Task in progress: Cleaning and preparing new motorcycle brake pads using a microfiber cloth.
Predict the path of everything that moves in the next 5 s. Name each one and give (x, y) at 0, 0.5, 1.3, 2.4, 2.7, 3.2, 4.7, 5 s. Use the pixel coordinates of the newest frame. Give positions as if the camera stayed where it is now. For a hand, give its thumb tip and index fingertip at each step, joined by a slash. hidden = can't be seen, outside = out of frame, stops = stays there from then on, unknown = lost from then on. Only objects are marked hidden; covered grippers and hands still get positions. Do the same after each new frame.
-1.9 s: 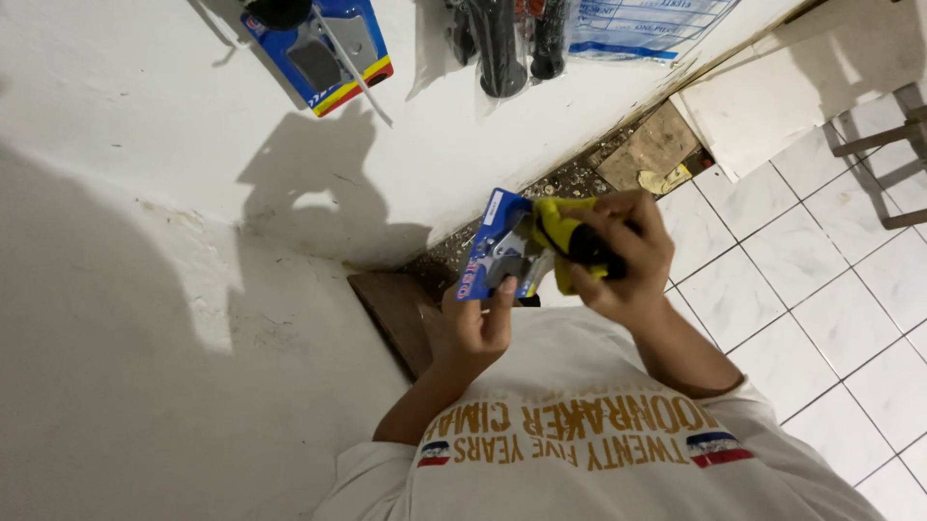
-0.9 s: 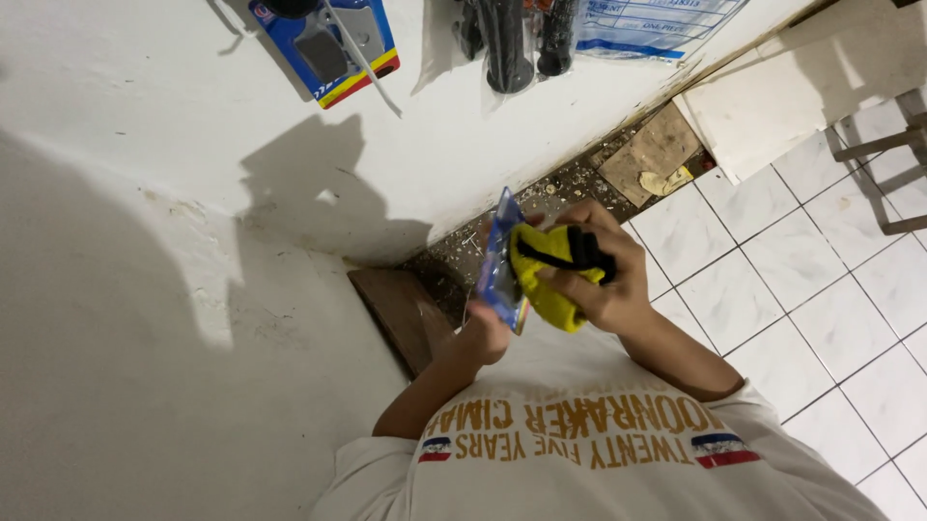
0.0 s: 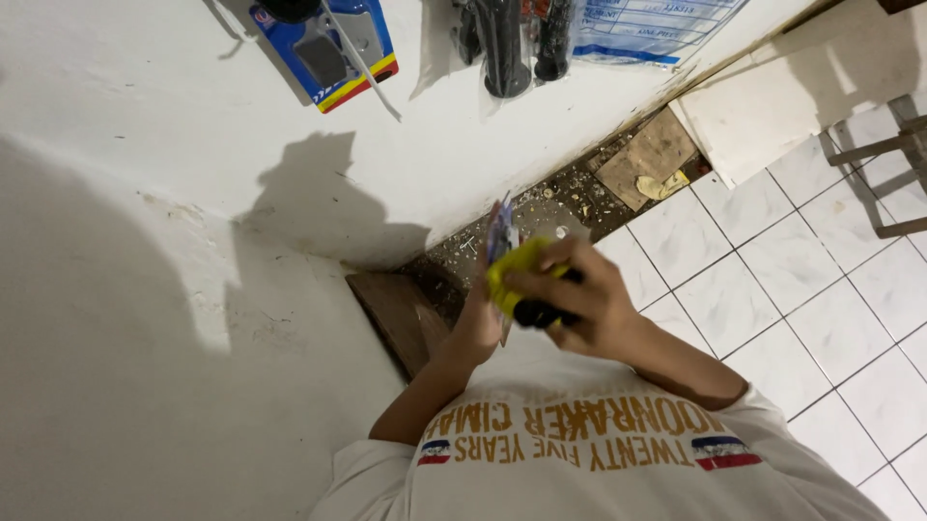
blue brake pad blister pack: (501, 253) (500, 250) (516, 264) (525, 249) (523, 282) (519, 269) (517, 280) (460, 232)
yellow and black microfiber cloth: (527, 285) (530, 296) (555, 253) (551, 265) (603, 224) (590, 237) (581, 237) (593, 258)
left hand: (486, 272)/(509, 225) (469, 264)/(514, 228) (507, 279)/(521, 222) (499, 279)/(530, 224) (484, 278)/(528, 259) (493, 283)/(501, 284) (478, 259)/(506, 251) (406, 255)/(462, 209)
right hand: (526, 304)/(511, 279) (524, 307)/(510, 285) (557, 270)/(541, 244) (544, 303)/(532, 280) (614, 250)/(601, 204) (574, 258)/(570, 229) (579, 260)/(572, 232) (606, 280)/(586, 228)

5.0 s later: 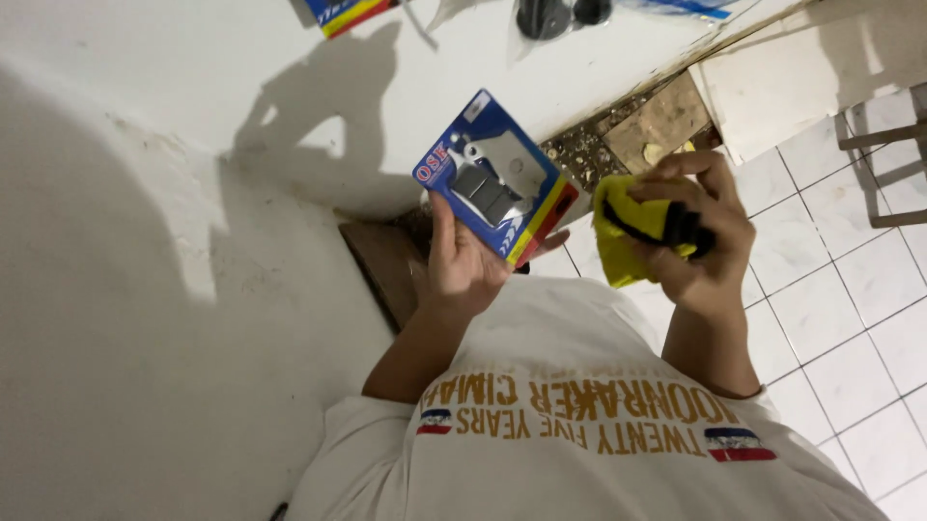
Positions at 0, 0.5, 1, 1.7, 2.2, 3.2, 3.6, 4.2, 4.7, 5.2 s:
blue brake pad blister pack: (494, 179) (492, 169) (503, 176) (504, 177) (497, 178) (528, 200) (524, 211) (534, 197) (537, 212) (539, 220)
yellow and black microfiber cloth: (643, 229) (555, 245) (559, 258) (558, 254) (553, 258) (567, 258) (568, 237) (571, 229) (578, 233) (595, 217)
left hand: (430, 197)/(499, 153) (450, 223)/(451, 148) (459, 236)/(470, 170) (454, 231)/(513, 180) (451, 236)/(514, 208) (470, 236)/(539, 160) (482, 218)/(560, 195) (501, 207)/(535, 179) (503, 218)/(541, 218) (530, 220)/(547, 177)
right hand: (652, 255)/(643, 193) (561, 258)/(555, 214) (557, 273)/(559, 227) (562, 261)/(563, 229) (554, 280)/(550, 232) (560, 280)/(567, 229) (559, 272)/(559, 221) (559, 260)/(560, 220) (581, 243)/(590, 193) (577, 251)/(577, 213)

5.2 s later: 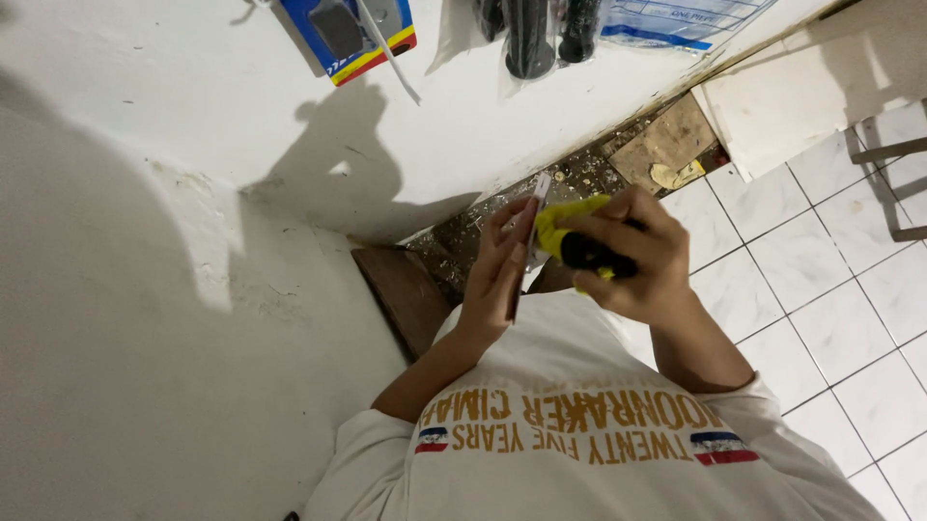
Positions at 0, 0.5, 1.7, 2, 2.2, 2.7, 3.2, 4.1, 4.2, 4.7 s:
blue brake pad blister pack: (530, 246) (531, 231) (532, 260) (526, 242) (521, 240) (523, 244) (523, 233) (516, 237) (516, 234) (515, 229)
yellow and black microfiber cloth: (579, 239) (559, 268) (576, 248) (558, 272) (550, 285) (572, 249) (559, 273) (577, 233) (572, 244) (548, 271)
left hand: (520, 247)/(534, 205) (525, 271)/(527, 204) (528, 269)/(539, 203) (510, 258)/(524, 199) (503, 256)/(522, 196) (499, 260)/(529, 219) (524, 280)/(508, 244) (472, 250)/(513, 225) (470, 250)/(512, 223) (510, 287)/(480, 238)
right hand: (566, 272)/(562, 237) (554, 294)/(549, 245) (568, 278)/(569, 232) (553, 302)/(545, 260) (548, 300)/(543, 262) (564, 286)/(558, 238) (568, 289)/(561, 242) (566, 267)/(571, 218) (575, 261)/(579, 206) (548, 298)/(537, 256)

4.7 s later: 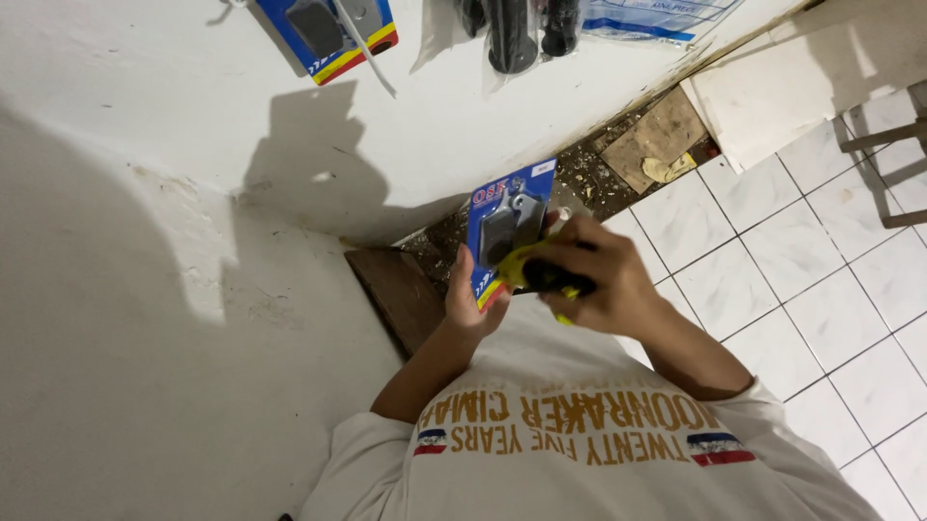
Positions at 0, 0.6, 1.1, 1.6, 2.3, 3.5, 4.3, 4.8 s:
blue brake pad blister pack: (508, 232) (506, 234) (511, 233) (519, 242) (518, 243) (525, 256) (528, 254) (521, 259)
yellow and black microfiber cloth: (542, 274) (565, 235) (552, 253) (558, 246) (548, 259) (576, 225) (604, 215) (608, 228)
left hand: (504, 290)/(473, 242) (457, 252)/(498, 231) (470, 257)/(511, 249) (499, 257)/(521, 206) (501, 261)/(517, 210) (507, 261)/(524, 219) (485, 261)/(529, 250) (475, 259)/(537, 238)
right hand: (543, 301)/(530, 259) (561, 256)/(570, 198) (540, 283)/(539, 237) (553, 266)/(554, 214) (546, 277)/(548, 227) (576, 249)/(575, 193) (605, 236)/(608, 187) (606, 259)/(593, 213)

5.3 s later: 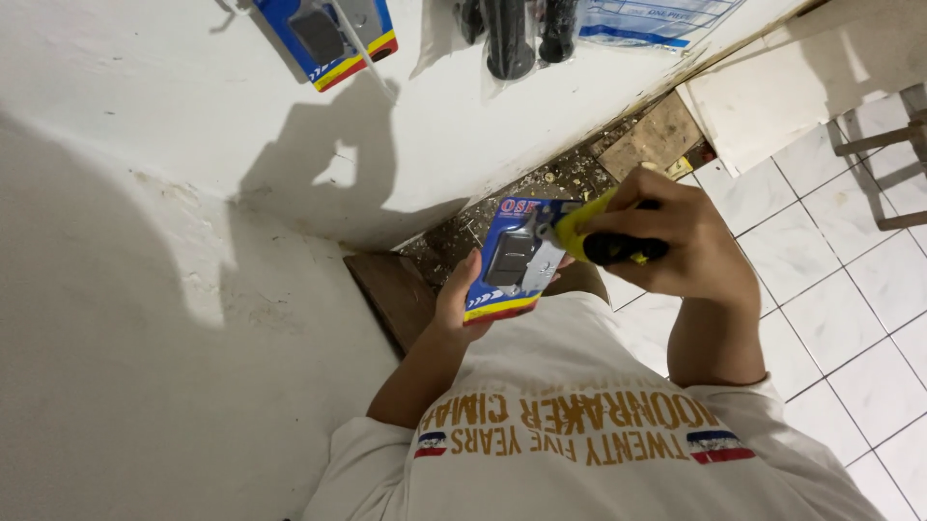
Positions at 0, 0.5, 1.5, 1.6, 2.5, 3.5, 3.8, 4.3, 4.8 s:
blue brake pad blister pack: (520, 258) (516, 256) (513, 260) (514, 256) (522, 246) (515, 232) (515, 230) (518, 249) (522, 230)
yellow and black microfiber cloth: (603, 236) (602, 240) (614, 214) (610, 207) (572, 240) (545, 253) (559, 238) (566, 214) (552, 264)
left hand: (470, 246)/(537, 230) (465, 241)/(534, 225) (461, 241)/(538, 226) (458, 240)/(542, 227) (488, 254)/(524, 245) (489, 242)/(512, 196) (490, 242)/(510, 202) (505, 245)/(520, 200) (506, 251)/(518, 196)
right hand: (595, 264)/(587, 233) (595, 267)/(586, 240) (620, 247)/(607, 194) (614, 239)/(607, 184) (576, 266)/(574, 209) (551, 287)/(531, 262) (534, 274)/(521, 265) (536, 258)/(521, 248) (567, 265)/(543, 233)

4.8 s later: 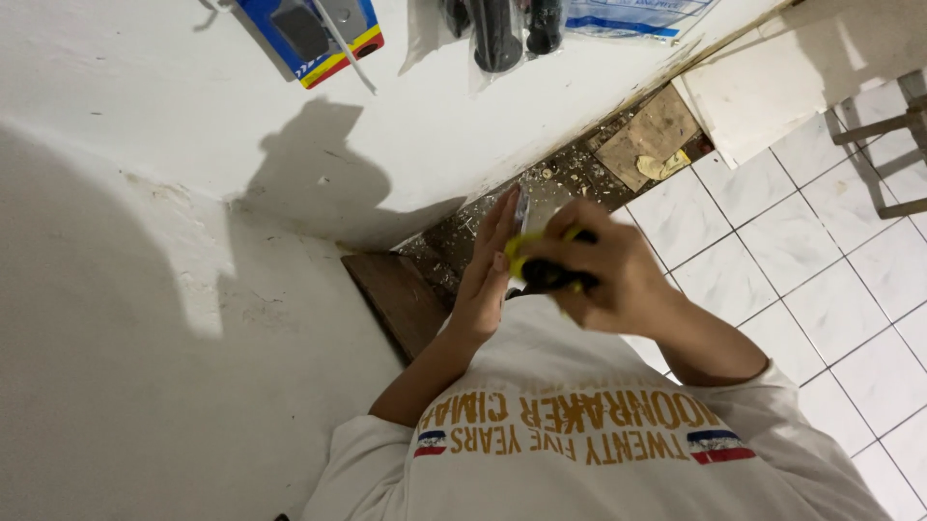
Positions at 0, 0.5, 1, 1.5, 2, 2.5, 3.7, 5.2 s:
blue brake pad blister pack: (517, 232) (511, 234) (482, 229) (488, 227) (474, 223) (466, 223) (467, 230) (516, 252)
yellow and black microfiber cloth: (547, 265) (547, 268) (530, 279) (520, 290) (531, 286) (524, 286) (555, 253) (581, 224)
left hand: (502, 252)/(513, 197) (493, 251)/(510, 194) (499, 287)/(458, 246) (458, 255)/(492, 217) (443, 265)/(490, 224) (492, 294)/(451, 257) (475, 261)/(473, 242) (516, 280)/(525, 265)
right hand: (563, 265)/(538, 234) (547, 297)/(523, 259) (528, 298)/(513, 264) (524, 313)/(505, 274) (537, 292)/(523, 253) (526, 318)/(505, 289) (549, 272)/(543, 229) (578, 251)/(574, 199)

